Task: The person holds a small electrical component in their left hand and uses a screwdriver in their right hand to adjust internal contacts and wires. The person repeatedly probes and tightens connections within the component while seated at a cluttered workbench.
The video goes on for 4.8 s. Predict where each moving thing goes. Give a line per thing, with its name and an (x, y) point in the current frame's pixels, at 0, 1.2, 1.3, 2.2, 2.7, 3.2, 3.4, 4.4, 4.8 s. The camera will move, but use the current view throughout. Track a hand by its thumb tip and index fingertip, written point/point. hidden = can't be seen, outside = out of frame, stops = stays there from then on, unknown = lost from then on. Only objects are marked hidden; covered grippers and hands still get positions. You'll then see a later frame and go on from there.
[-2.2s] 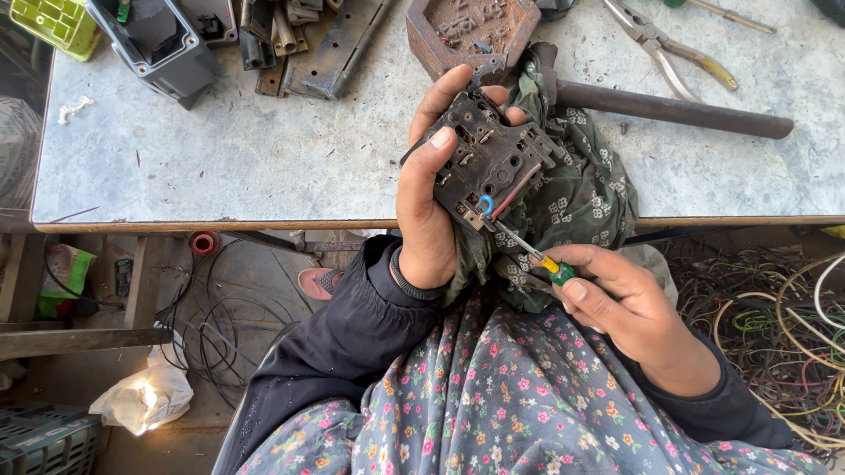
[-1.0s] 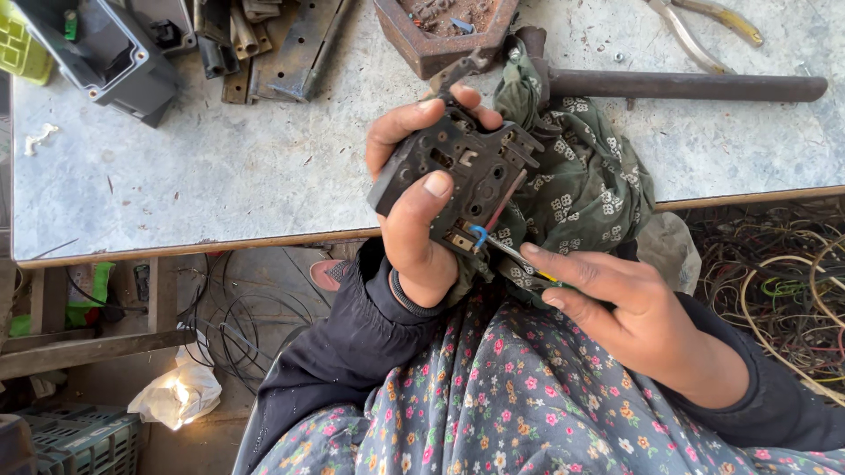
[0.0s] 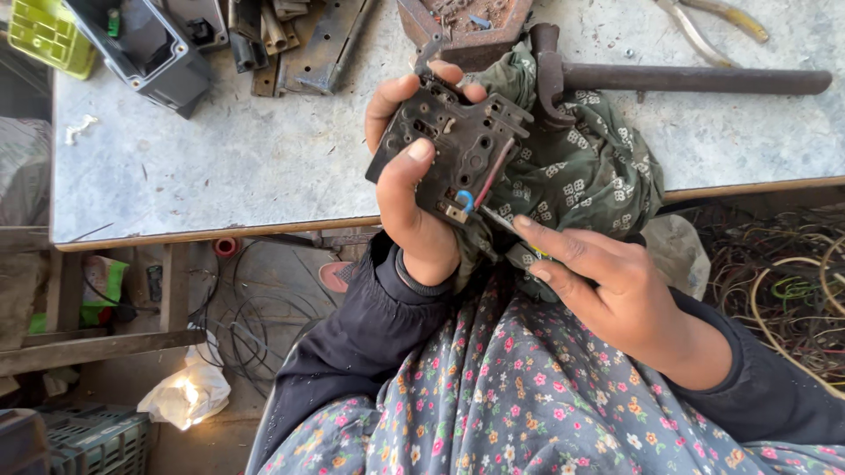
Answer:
left hand: (417, 154)/(415, 97) (397, 131)/(414, 74) (396, 130)/(416, 72) (431, 153)/(424, 91) (429, 153)/(431, 94) (418, 143)/(432, 88) (415, 142)/(430, 87) (410, 138)/(428, 80) (427, 155)/(434, 106)
right hand: (533, 271)/(520, 219) (538, 282)/(544, 241) (541, 281)/(541, 240) (544, 274)/(527, 220) (543, 274)/(511, 241) (553, 255)/(501, 256) (553, 250)/(498, 258) (554, 243)/(500, 259) (544, 273)/(496, 264)

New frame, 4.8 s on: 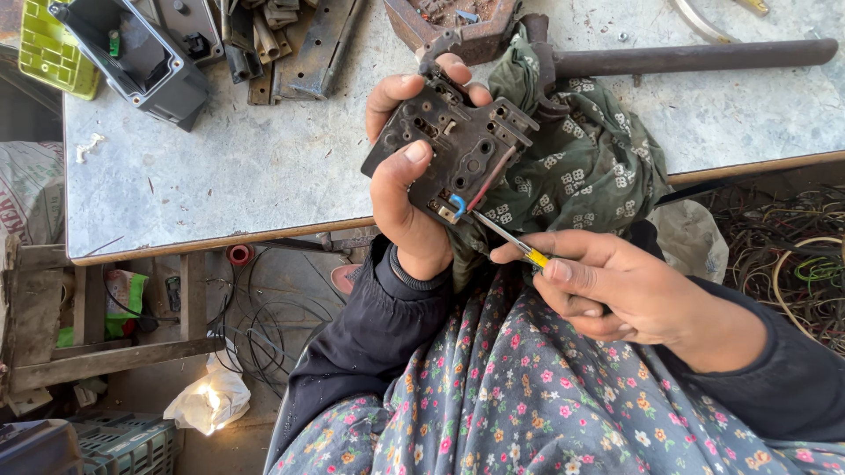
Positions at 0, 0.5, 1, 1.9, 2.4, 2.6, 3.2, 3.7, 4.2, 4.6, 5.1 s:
black electrical switch block with wires: (452, 142) (448, 145) (447, 141) (480, 168) (474, 159) (476, 159) (524, 195) (532, 229) (591, 220) (529, 33) outside
green screwdriver with yellow collar: (539, 259) (544, 259) (557, 248) (555, 274) (555, 273) (554, 272) (549, 280) (553, 278) (649, 292) (598, 174) (533, 111)
dark green patterned cloth: (581, 164) (586, 163) (573, 167) (594, 158) (597, 154) (597, 152) (607, 192) (630, 243) (622, 358) (548, 290) (539, 235)
left hand: (417, 154)/(423, 101) (409, 161)/(411, 105) (405, 157)/(410, 100) (455, 258)/(483, 142) (455, 233)/(465, 131) (457, 243)/(471, 134) (564, 272)/(548, 184) (590, 266)/(559, 190) (674, 260)/(644, 138) outside outside
right hand: (550, 268)/(502, 259) (545, 285)/(519, 233) (553, 281)/(543, 224) (588, 275)/(537, 293) (587, 273)/(538, 292) (587, 272)/(539, 293) (575, 283)/(532, 288) (566, 312)/(554, 266) (646, 333)/(638, 268) (624, 211)/(585, 149) (560, 142)/(527, 94)

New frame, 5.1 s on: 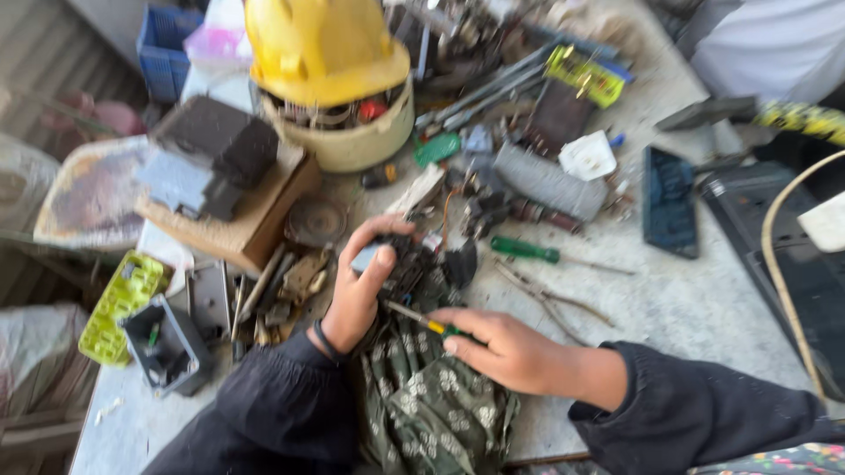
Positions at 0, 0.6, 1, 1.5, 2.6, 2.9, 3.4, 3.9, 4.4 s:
black electrical switch block with wires: (396, 264) (378, 264) (385, 273) (389, 275) (396, 285) (401, 284) (387, 275) stops
green screwdriver with yellow collar: (436, 327) (460, 336) (459, 341) (446, 343) (445, 340) (445, 335) (451, 343) (451, 345) (446, 350)
dark green patterned cloth: (429, 396) (417, 381) (408, 376) (413, 375) (426, 375) (424, 376) (421, 379) (415, 375) (417, 374)
left hand: (388, 255)/(407, 233) (349, 235)/(386, 227) (360, 252)/(398, 240) (386, 278)/(410, 249) (420, 303)/(419, 262) (431, 303)/(425, 262) (395, 270)/(407, 252) (374, 265)/(402, 248) (392, 277)/(409, 254)
right hand: (450, 344)/(434, 319) (467, 352)/(456, 322) (482, 346)/(450, 346) (469, 345)/(437, 353) (458, 342)/(431, 339) (455, 358)/(436, 324) (464, 349)/(436, 336) (478, 356)/(449, 347) (471, 359)/(443, 349)

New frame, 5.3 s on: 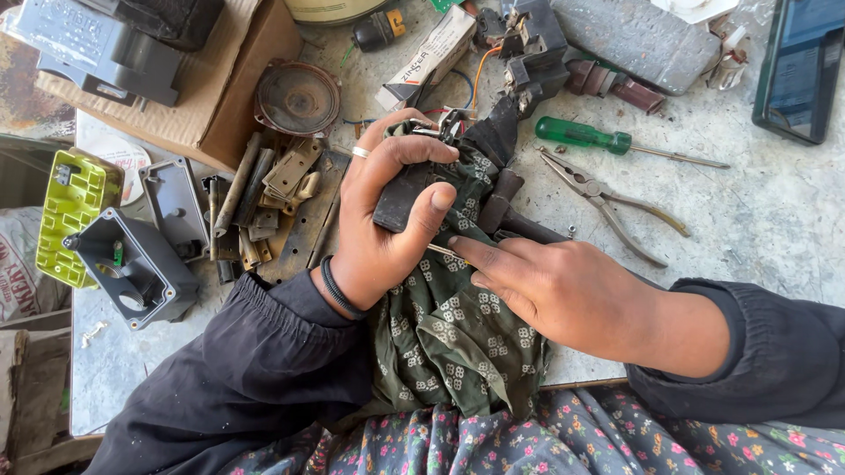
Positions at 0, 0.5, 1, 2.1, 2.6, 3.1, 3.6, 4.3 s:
black electrical switch block with wires: (409, 189) (410, 192) (398, 187) (426, 179) (417, 178) (419, 165) (398, 183) (396, 179)
green screwdriver with yellow collar: (462, 256) (462, 256) (469, 254) (490, 247) (491, 232) (479, 239) (483, 259) (480, 247)
dark green patterned cloth: (456, 317) (452, 317) (451, 322) (486, 307) (483, 305) (475, 299) (463, 318) (452, 316)
left hand: (453, 192)/(443, 164) (448, 194)/(440, 167) (439, 175)/(429, 158) (419, 200)/(429, 141) (416, 201)/(424, 142) (439, 183)/(432, 132) (389, 178)/(417, 137) (379, 181)/(415, 138)
right hand: (485, 291)/(454, 239) (500, 287)/(463, 241) (510, 278)/(461, 237) (513, 277)/(494, 220) (535, 250)/(517, 208) (501, 269)/(490, 228) (518, 279)/(490, 250) (513, 259)/(486, 253)

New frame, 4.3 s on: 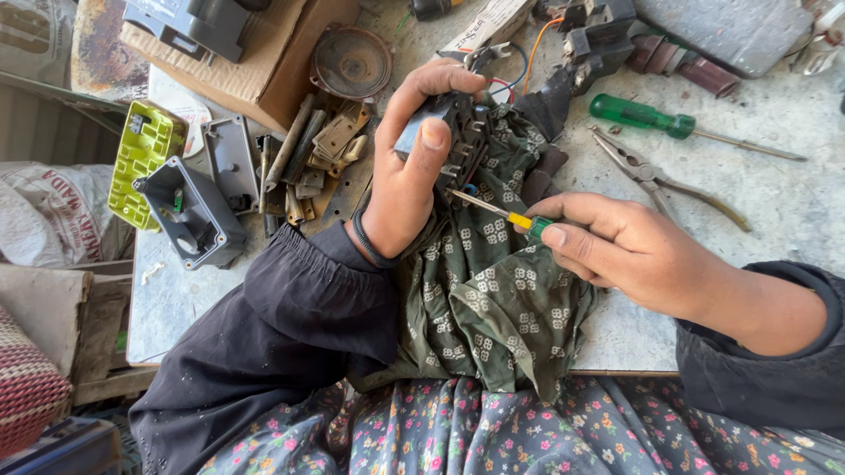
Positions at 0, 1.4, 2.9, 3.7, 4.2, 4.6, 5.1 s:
black electrical switch block with wires: (449, 136) (453, 139) (460, 145) (473, 148) (466, 142) stops
green screwdriver with yellow collar: (520, 220) (517, 208) (529, 211) (535, 204) stops
left hand: (435, 132)/(469, 98) (497, 156)/(483, 97) (513, 170)/(487, 104) (527, 183)/(501, 111) (521, 172)/(493, 98) (526, 181)/(498, 100) (521, 176)/(496, 100)
right hand: (555, 234)/(525, 229) (559, 236)/(526, 195) (573, 240)/(546, 205) (569, 228)/(552, 201) (564, 238)/(557, 194) (548, 234)/(566, 190) (550, 228)/(553, 180)

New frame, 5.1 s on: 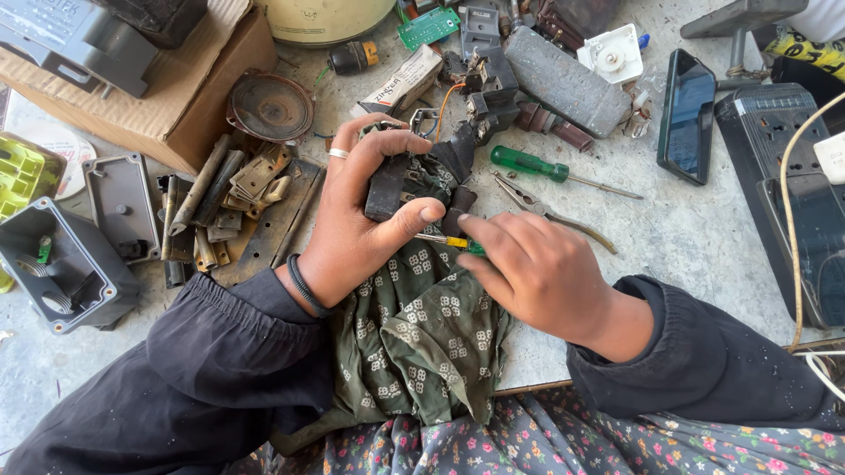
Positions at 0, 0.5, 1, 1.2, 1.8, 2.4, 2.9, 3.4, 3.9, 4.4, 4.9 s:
left hand: (444, 214)/(418, 150) (440, 208)/(415, 150) (443, 211)/(417, 150) (437, 208)/(416, 150) (443, 212)/(419, 150) (439, 209)/(415, 151) (437, 206)/(413, 149) (436, 202)/(411, 149) (441, 212)/(416, 157) (433, 203)/(410, 154) (434, 199)/(416, 152)
right hand: (465, 263)/(467, 219) (480, 273)/(459, 242) (472, 260)/(470, 227) (486, 266)/(467, 238) (485, 269)/(467, 238) (489, 268)/(459, 236) (484, 273)/(457, 242) (486, 273)/(462, 239) (486, 271)/(456, 235) (479, 263)/(456, 237) (481, 262)/(455, 237)

